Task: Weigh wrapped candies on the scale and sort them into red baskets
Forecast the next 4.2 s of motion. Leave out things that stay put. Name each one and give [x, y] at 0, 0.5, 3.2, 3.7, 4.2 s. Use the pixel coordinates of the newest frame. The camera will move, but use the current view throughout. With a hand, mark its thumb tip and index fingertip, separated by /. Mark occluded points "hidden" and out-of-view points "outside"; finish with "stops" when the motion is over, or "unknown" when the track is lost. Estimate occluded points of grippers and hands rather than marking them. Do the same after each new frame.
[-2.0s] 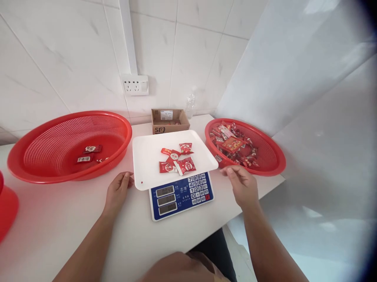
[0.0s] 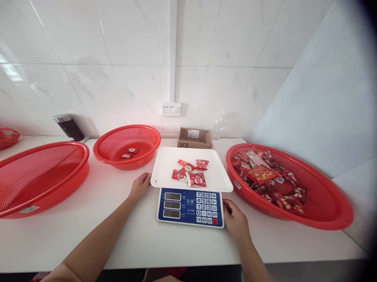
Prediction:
left hand: [151, 174]/[153, 178] [119, 170]/[118, 163] [128, 161]/[134, 155] [172, 165]/[175, 155] [189, 178]/[190, 170]

